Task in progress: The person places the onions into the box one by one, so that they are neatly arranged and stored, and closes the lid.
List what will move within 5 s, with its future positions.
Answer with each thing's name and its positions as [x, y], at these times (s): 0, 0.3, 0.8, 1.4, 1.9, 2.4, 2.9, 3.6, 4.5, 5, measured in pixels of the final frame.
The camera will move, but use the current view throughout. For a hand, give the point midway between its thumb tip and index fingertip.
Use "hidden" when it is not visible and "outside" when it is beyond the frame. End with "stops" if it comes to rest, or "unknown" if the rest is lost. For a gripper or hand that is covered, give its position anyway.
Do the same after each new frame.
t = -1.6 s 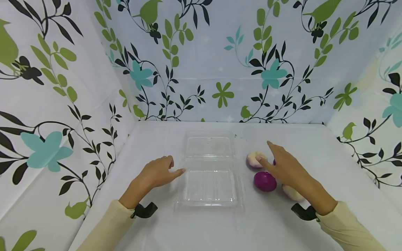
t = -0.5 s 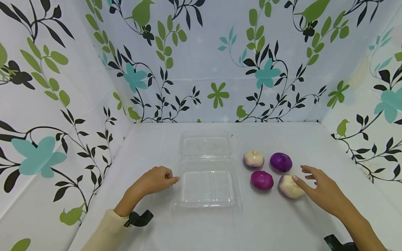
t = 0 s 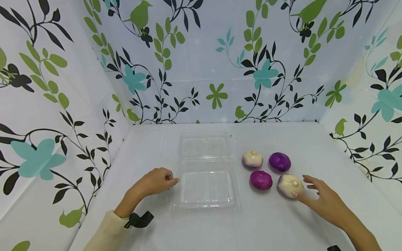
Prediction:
large cream-white onion: [290, 186] [290, 186] [290, 186] [290, 186] [291, 186] [289, 179] [275, 170] [250, 163] [217, 166] [200, 171]
right hand: [295, 184] [293, 187] [293, 188] [292, 187] [293, 186] [290, 180] [277, 171] [252, 164] [220, 165] [202, 172]

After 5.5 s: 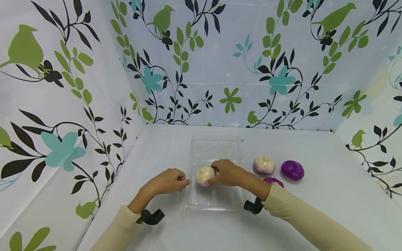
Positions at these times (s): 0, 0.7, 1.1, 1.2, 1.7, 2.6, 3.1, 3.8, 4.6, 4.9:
right hand: [205, 178] [202, 180] [203, 182] [203, 181] [205, 179] [234, 159] [271, 154] [298, 166] [292, 172] [292, 173]

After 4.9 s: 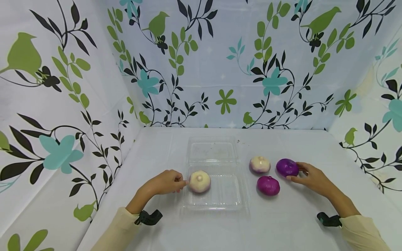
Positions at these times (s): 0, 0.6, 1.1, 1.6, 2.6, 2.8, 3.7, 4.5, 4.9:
dark purple onion: [287, 167] [287, 167] [288, 163] [278, 157] [247, 165] [240, 169] [223, 176] [221, 180] [222, 180]
right hand: [287, 171] [288, 170] [288, 165] [278, 160] [247, 165] [240, 168] [223, 176] [222, 180] [223, 181]

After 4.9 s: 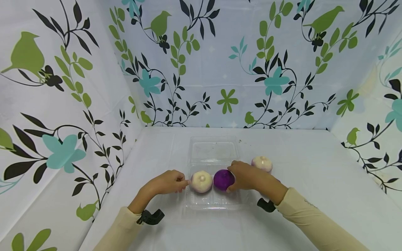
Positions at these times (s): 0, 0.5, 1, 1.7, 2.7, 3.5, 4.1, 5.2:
magenta onion: [270, 186] [270, 186] [270, 186] [270, 186] [270, 186] [270, 184] [266, 174] [221, 184]
right hand: [225, 181] [232, 167] [250, 160] [267, 170] [270, 185] [270, 183] [266, 173] [218, 183]

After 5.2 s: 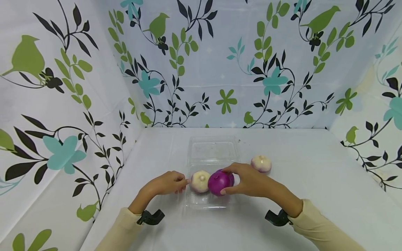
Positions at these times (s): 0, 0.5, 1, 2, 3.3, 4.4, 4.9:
magenta onion: [220, 183] [208, 192] [202, 192] stops
right hand: [218, 182] [206, 191] [200, 191] [198, 190] [256, 156] [261, 164] [261, 164]

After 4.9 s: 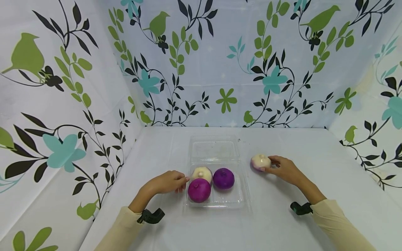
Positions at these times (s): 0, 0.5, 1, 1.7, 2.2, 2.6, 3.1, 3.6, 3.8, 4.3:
cream onion with pinkish base: [261, 162] [260, 161] [256, 160] [243, 174] [238, 183] [235, 189] stops
left hand: [183, 185] [183, 185] [183, 185] [183, 185] [183, 185] [183, 185] [183, 184] [181, 174] [178, 166] [183, 151]
right hand: [261, 163] [261, 161] [256, 160] [243, 173] [237, 183] [234, 187] [234, 187] [239, 171] [242, 156] [238, 146]

